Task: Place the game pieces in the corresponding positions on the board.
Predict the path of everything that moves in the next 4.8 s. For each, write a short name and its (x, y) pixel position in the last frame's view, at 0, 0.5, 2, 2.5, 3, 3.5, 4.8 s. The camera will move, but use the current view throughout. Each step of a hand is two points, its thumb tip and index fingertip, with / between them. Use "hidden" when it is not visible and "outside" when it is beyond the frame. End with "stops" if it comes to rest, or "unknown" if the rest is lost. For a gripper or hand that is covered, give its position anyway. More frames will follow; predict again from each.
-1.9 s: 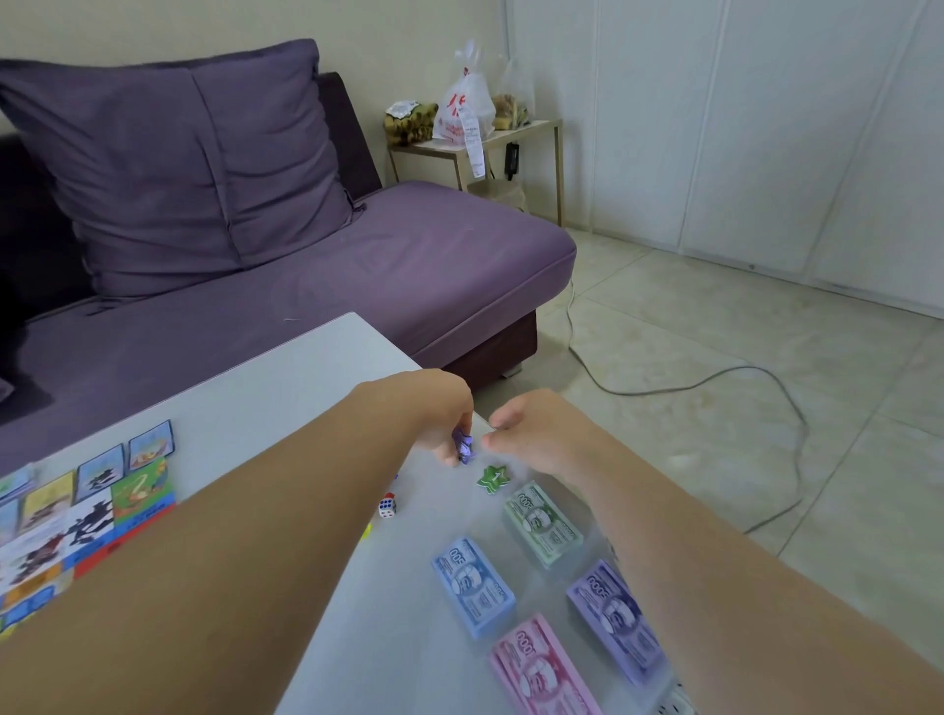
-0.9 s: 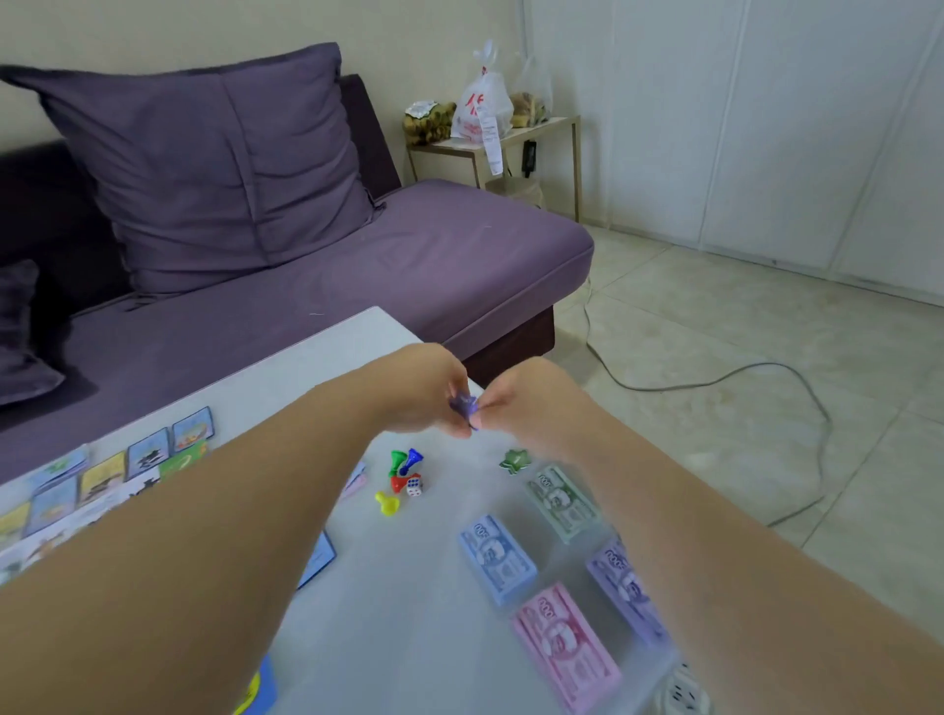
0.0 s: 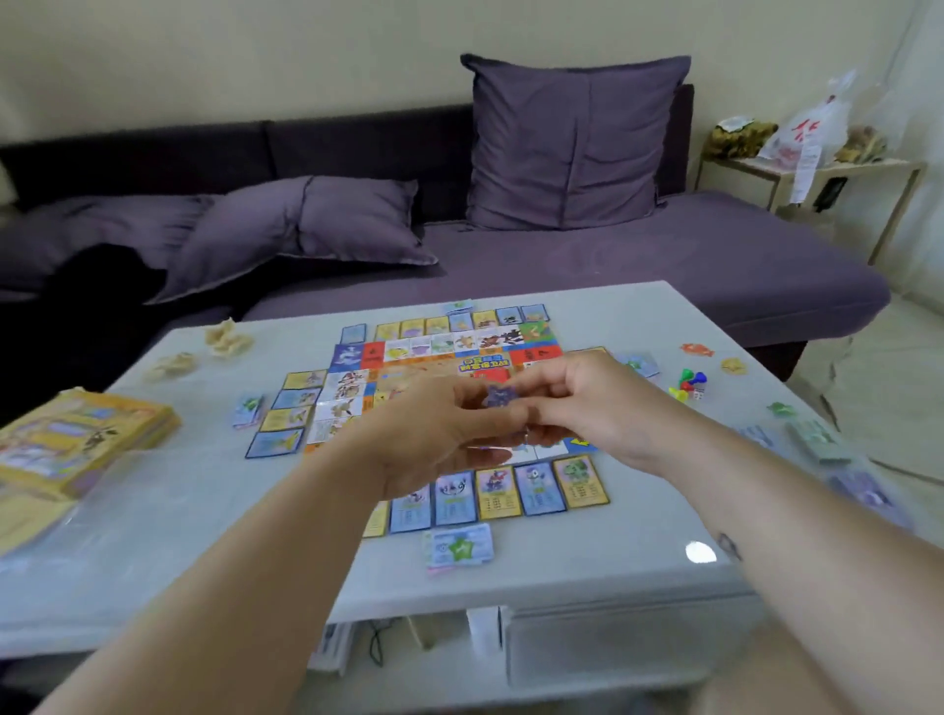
stack of purple star tokens: (499, 397) (420, 499) (407, 489) (403, 494) (491, 441) (563, 360) (388, 322)
purple star token: hidden hidden (468, 444) (467, 546) (467, 546) hidden hidden
purple star token: hidden hidden hidden hidden (508, 415) (638, 370) (638, 370)
left hand: (528, 412)/(535, 412) (414, 467)/(443, 459) (411, 471)/(421, 452) (406, 464)/(416, 464) (501, 410)/(513, 413) (561, 361)/(578, 346) (398, 307)/(405, 310)
right hand: (502, 410)/(491, 398) (416, 487)/(397, 466) (459, 449)/(459, 457) (450, 477)/(455, 485) (496, 413)/(502, 409) (632, 353)/(629, 351) (450, 297)/(456, 298)

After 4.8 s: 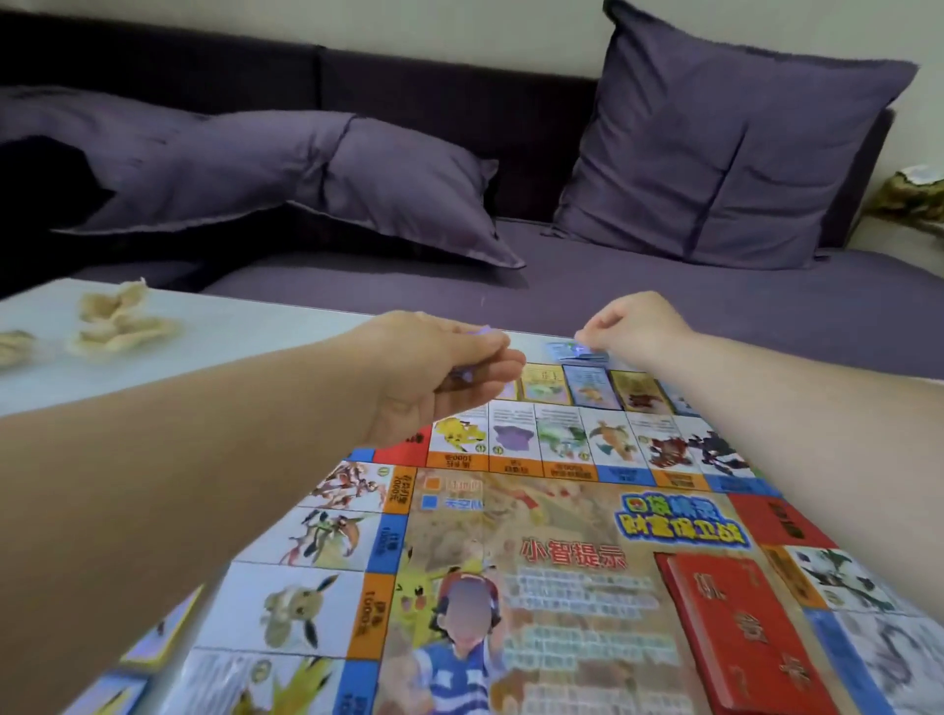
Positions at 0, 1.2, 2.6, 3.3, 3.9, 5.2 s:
stack of purple star tokens: (466, 369) hidden hidden hidden outside outside
right hand: (573, 333)/(580, 336) outside unknown

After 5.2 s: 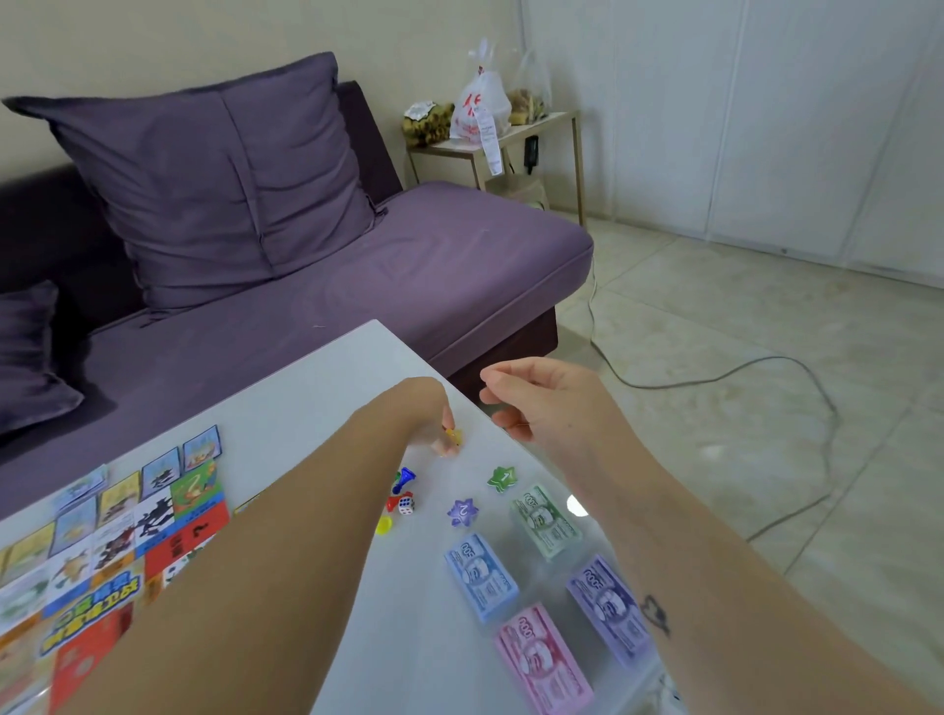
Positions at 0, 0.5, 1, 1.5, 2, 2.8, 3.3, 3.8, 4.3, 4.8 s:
stack of yellow star tokens: (453, 438) (453, 439) (401, 483) (290, 576) hidden hidden outside outside outside (78, 653)
yellow star token: hidden hidden hidden hidden hidden hidden hidden hidden outside (329, 492)
left hand: (453, 448)/(449, 427) (457, 447)/(454, 426) (466, 417)/(455, 420) (316, 598)/(317, 565) unknown
right hand: (484, 372)/(476, 376) (499, 371)/(489, 375) (508, 368)/(498, 369) (261, 646)/(251, 612) outside outside outside outside outside (317, 472)/(328, 482)

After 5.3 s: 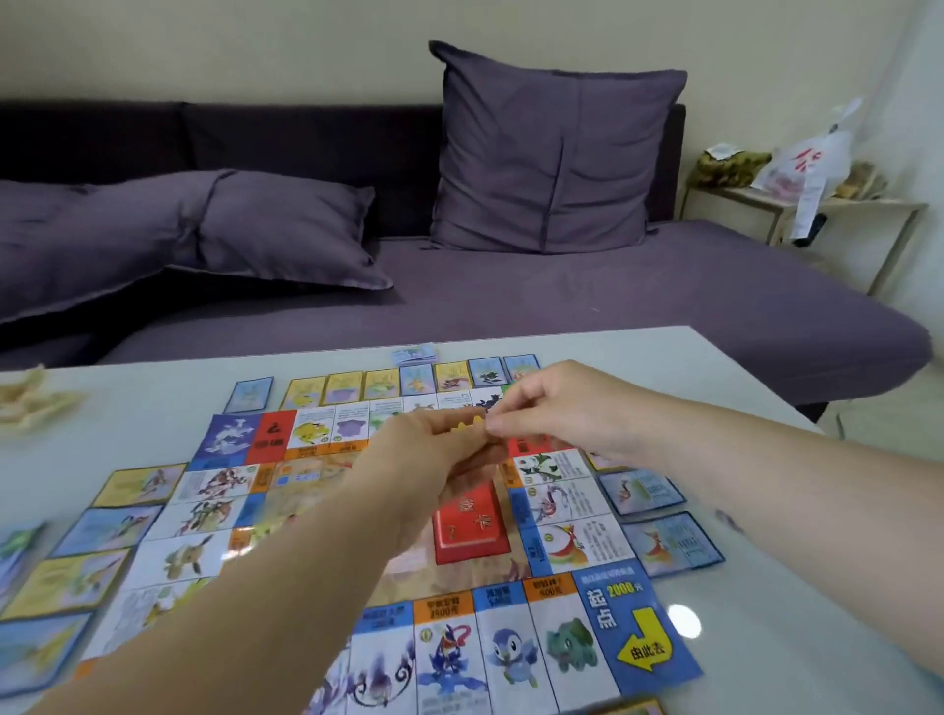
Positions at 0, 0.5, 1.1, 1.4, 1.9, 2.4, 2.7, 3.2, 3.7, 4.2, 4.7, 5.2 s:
stack of yellow star tokens: (469, 426) (312, 380) (271, 389) (109, 446) outside outside outside (750, 604) (915, 506) (896, 515) stops
yellow star token: hidden hidden hidden (130, 434) (3, 547) stops
left hand: (489, 427)/(497, 415) (327, 354)/(338, 359) (268, 393)/(286, 375) (94, 450)/(101, 434) outside outside outside/(16, 512) (712, 587)/(728, 580) (894, 496)/(912, 499) (890, 499)/(896, 504) (796, 416)/(771, 397) (785, 435)/(733, 419)
right hand: (478, 423)/(480, 429) (416, 334)/(411, 338) (264, 362)/(276, 378) (84, 428)/(107, 437) outside outside (14, 607)/outside (736, 595)/(749, 641) outside outside outside outside

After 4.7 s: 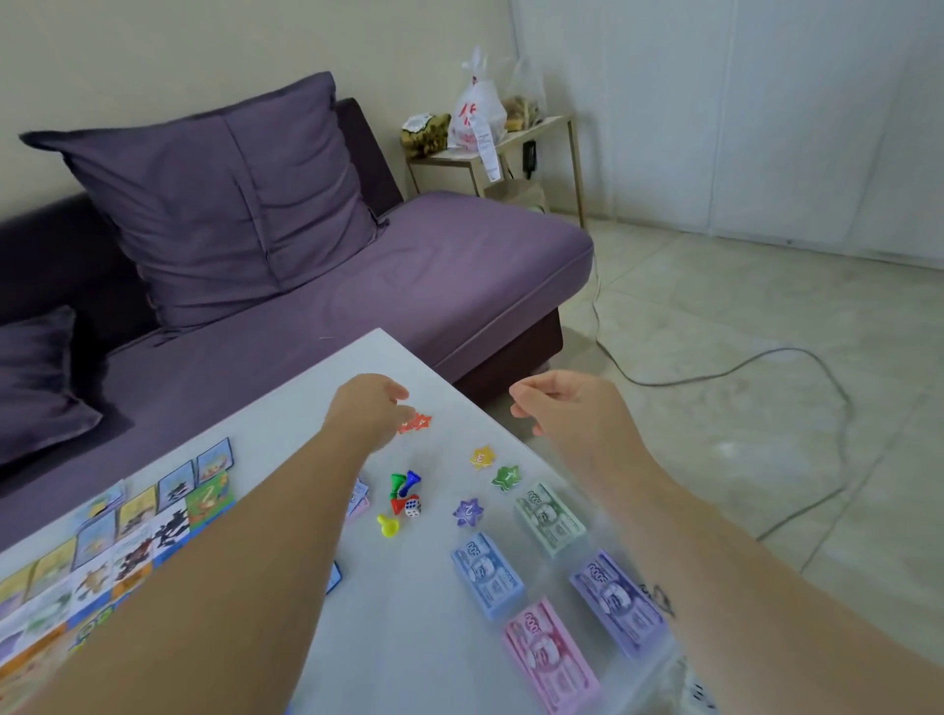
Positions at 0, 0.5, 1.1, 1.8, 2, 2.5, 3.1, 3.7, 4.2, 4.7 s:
stack of orange star tokens: (415, 423) (417, 425) (419, 426) (419, 422) (418, 421) (384, 424) (236, 692) outside outside outside
left hand: (411, 403)/(402, 389) (432, 411)/(402, 412) (432, 415)/(419, 409) (428, 425)/(417, 417) (427, 424)/(420, 415) (407, 436)/(409, 423) outside outside outside outside
right hand: (515, 384)/(505, 391) (514, 390)/(503, 397) (513, 393)/(503, 400) (501, 398)/(491, 405) (497, 399)/(486, 407) (384, 484)/(374, 418) outside outside outside outside

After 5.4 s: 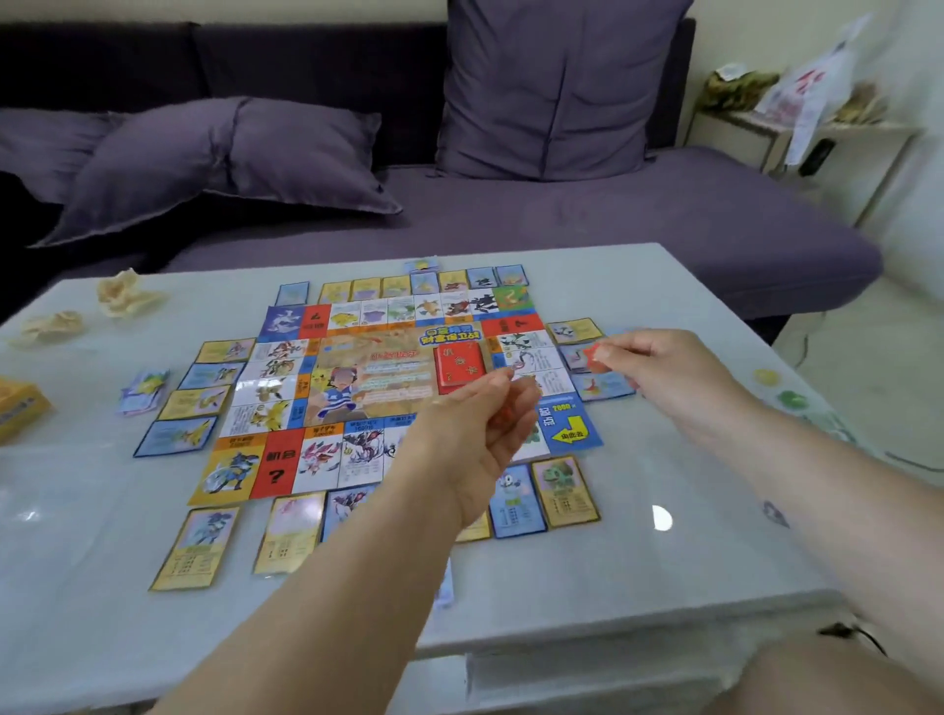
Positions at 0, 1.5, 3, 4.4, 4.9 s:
stack of orange star tokens: (506, 413) (338, 278) outside (744, 368) (730, 381)
orange star token: (596, 357) hidden hidden hidden (641, 342)
left hand: (509, 378)/(523, 376) (337, 272)/(353, 260) outside (742, 359)/(751, 364) (724, 351)/(721, 353)
right hand: (596, 347)/(584, 347) (423, 246)/(431, 250) (86, 347)/(95, 355) (923, 282)/(910, 282) (904, 277)/(897, 279)

